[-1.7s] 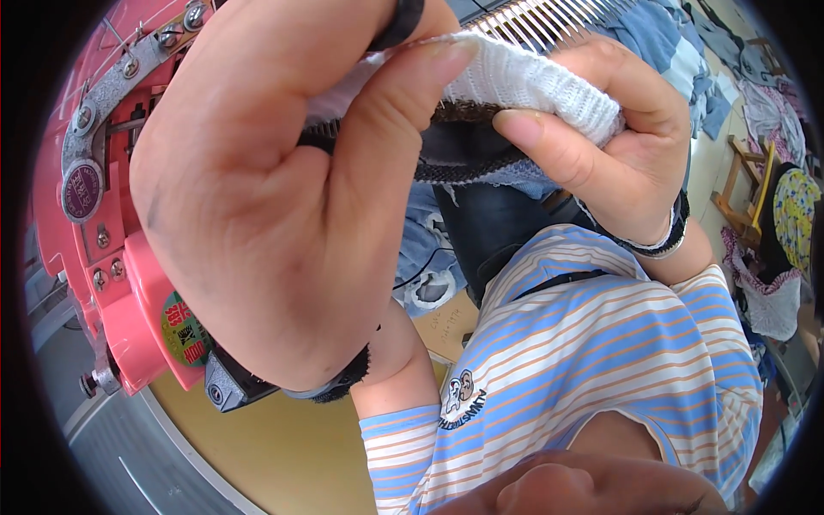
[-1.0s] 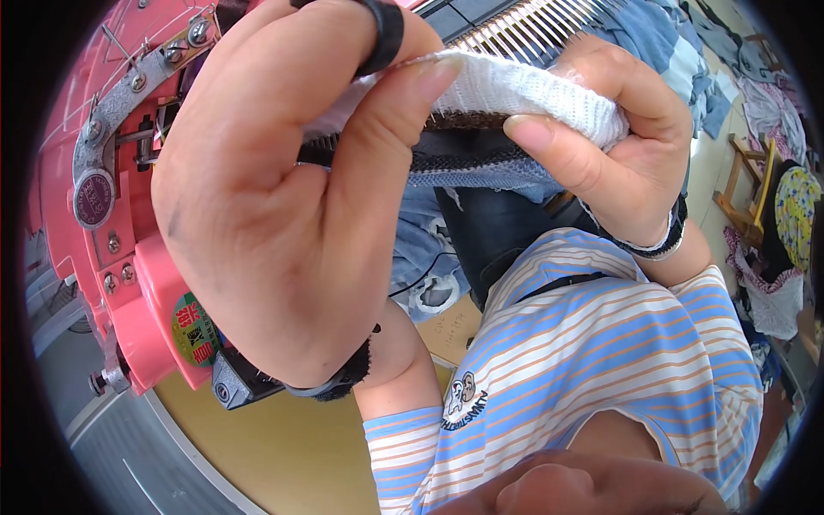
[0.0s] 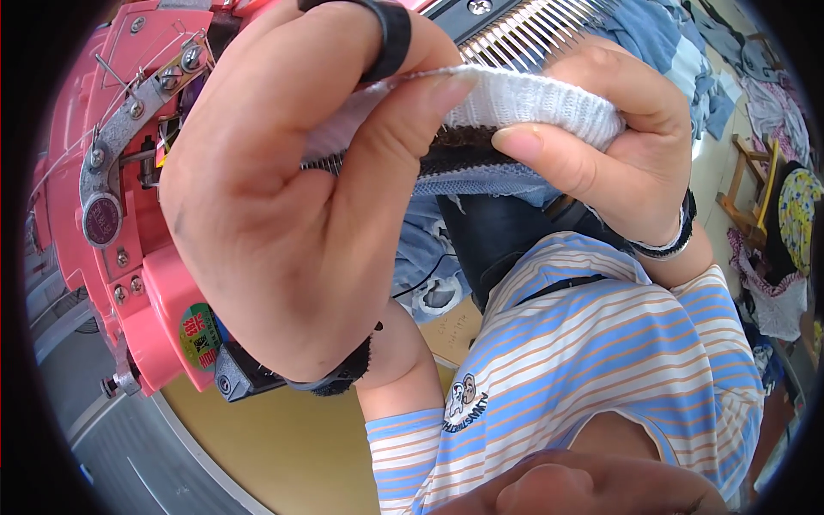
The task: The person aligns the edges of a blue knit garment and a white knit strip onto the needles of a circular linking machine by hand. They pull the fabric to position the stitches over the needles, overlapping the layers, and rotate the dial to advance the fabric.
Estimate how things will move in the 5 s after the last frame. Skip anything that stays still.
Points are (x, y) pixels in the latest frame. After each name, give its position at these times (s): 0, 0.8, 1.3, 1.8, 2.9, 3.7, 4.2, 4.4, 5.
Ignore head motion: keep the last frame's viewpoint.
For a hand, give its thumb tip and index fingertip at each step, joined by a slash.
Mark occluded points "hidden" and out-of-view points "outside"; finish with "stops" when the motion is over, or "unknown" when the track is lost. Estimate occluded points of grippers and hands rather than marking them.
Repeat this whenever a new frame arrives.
left hand: (446, 89)/(450, 51) (425, 99)/(434, 64) (435, 101)/(443, 63) unknown
right hand: (516, 152)/(532, 117) (534, 153)/(549, 109) (522, 154)/(529, 113) (518, 151)/(531, 120) (527, 137)/(541, 100) (531, 139)/(541, 99) (491, 170)/(498, 113) (501, 148)/(506, 109) (524, 123)/(558, 89)

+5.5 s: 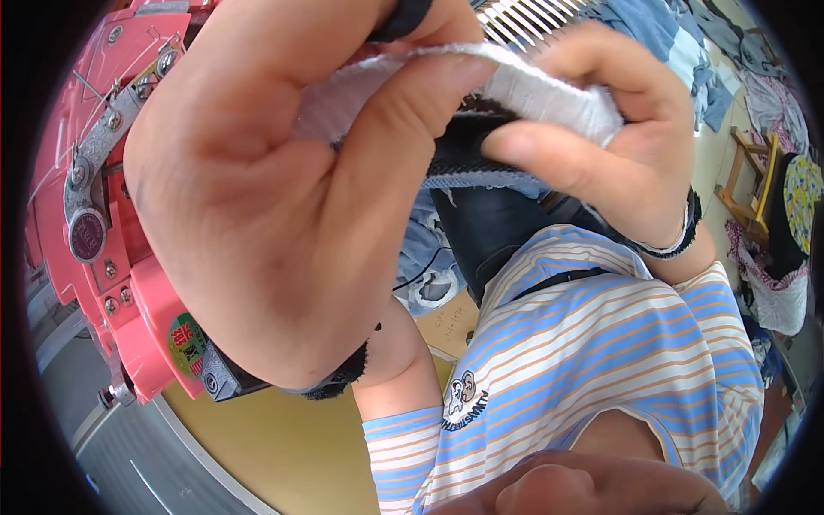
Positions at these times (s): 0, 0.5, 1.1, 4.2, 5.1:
left hand: (436, 67)/(430, 15) (462, 70)/(459, 31) (463, 42)/outside unknown
right hand: (513, 144)/(520, 89) (523, 136)/(536, 91) (575, 57)/(615, 24) (552, 134)/(536, 42) (597, 77)/(602, 25)

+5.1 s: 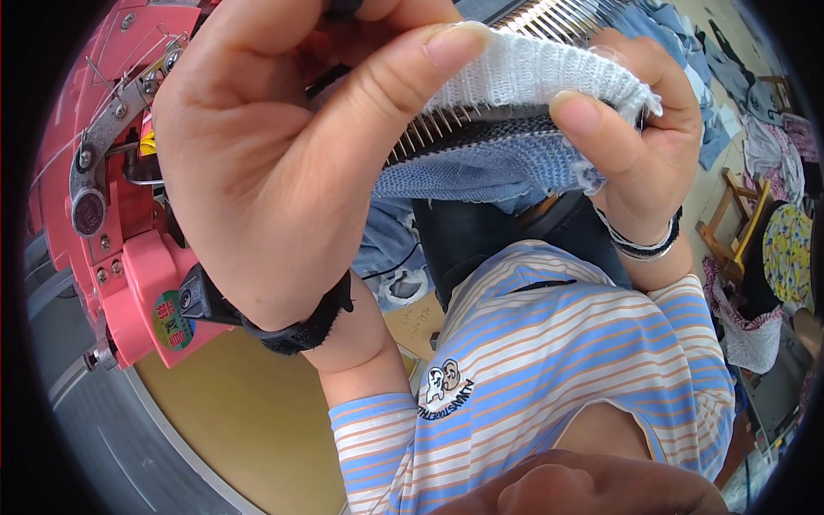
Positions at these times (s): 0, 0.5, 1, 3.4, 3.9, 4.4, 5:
left hand: (410, 59)/(394, 1) (486, 39)/outside (477, 60)/(486, 7) (554, 44)/(533, 11) (564, 54)/(551, 19) (553, 52)/(547, 22) (560, 51)/(548, 25)
right hand: (563, 123)/(579, 73) (539, 111)/(575, 77) (524, 138)/(525, 76) (546, 147)/(538, 86) (573, 152)/(579, 90) (554, 142)/(568, 74) (538, 127)/(592, 88)

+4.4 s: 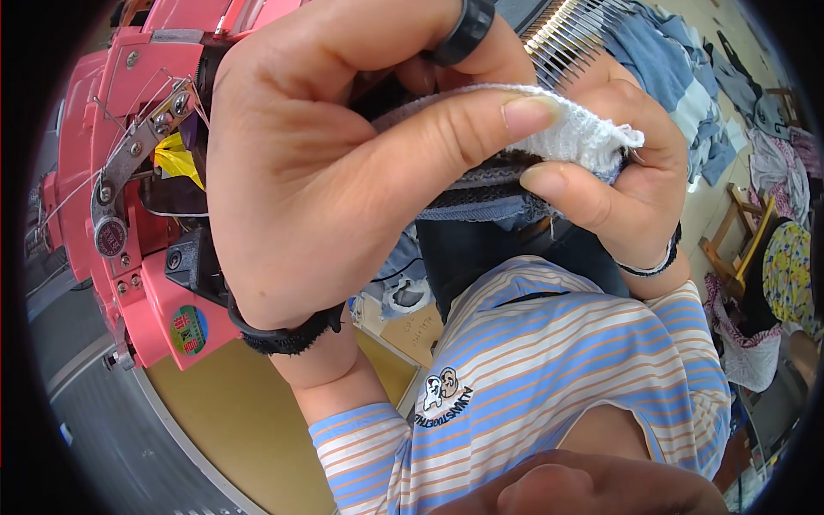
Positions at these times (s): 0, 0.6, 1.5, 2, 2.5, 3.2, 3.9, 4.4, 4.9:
left hand: (521, 122)/(517, 91) (527, 121)/(517, 94) (532, 134)/(535, 85) (544, 123)/(532, 83) (526, 117)/(516, 69) (520, 111)/(524, 62) (512, 88)/(512, 48) (551, 58)/(540, 31) (567, 72)/(546, 34)
right hand: (531, 191)/(547, 126) (517, 177)/(569, 141) (529, 154)/(582, 115) (538, 181)/(603, 91) (533, 161)/(593, 87) (530, 160)/(593, 73) (547, 158)/(641, 73) (550, 136)/(617, 47) (557, 183)/(640, 67)

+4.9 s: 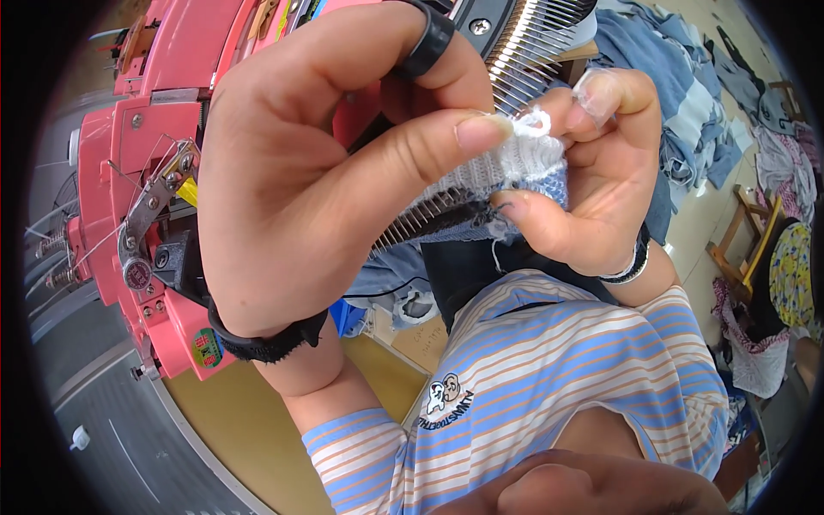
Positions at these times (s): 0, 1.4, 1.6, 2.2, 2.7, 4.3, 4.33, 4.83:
left hand: (491, 131)/(469, 97) (487, 120)/(470, 94) (495, 173)/(473, 124) (449, 142)/(459, 74) (444, 135)/(447, 69) (493, 102)/(486, 59) (496, 101)/(487, 58) (498, 92)/(487, 40)
right hand: (506, 223)/(584, 103) (487, 201)/(569, 101) (489, 197)/(572, 89) (494, 194)/(568, 83) (507, 182)/(586, 81) (521, 185)/(586, 68) (518, 190)/(582, 65) (517, 207)/(584, 73)

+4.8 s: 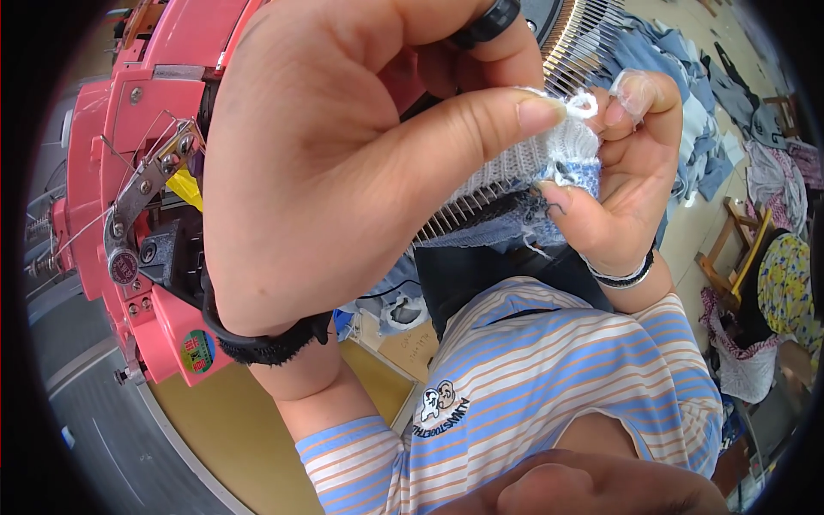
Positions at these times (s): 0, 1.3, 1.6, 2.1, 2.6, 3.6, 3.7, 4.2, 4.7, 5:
left hand: (547, 119)/(540, 60) (538, 140)/(517, 109) (535, 140)/(519, 91) (540, 139)/(520, 90) (536, 132)/(528, 64) (547, 126)/(505, 100) (541, 124)/(503, 102) (524, 126)/(498, 100) (572, 134)/(539, 104) (568, 137)/(533, 110)
right hand: (542, 234)/(623, 104) (531, 206)/(584, 137) (537, 225)/(614, 131) (542, 216)/(651, 142) (536, 205)/(644, 125) (552, 197)/(615, 120) (546, 213)/(611, 134) (538, 204)/(622, 113) (546, 206)/(642, 110) (546, 210)/(644, 113)

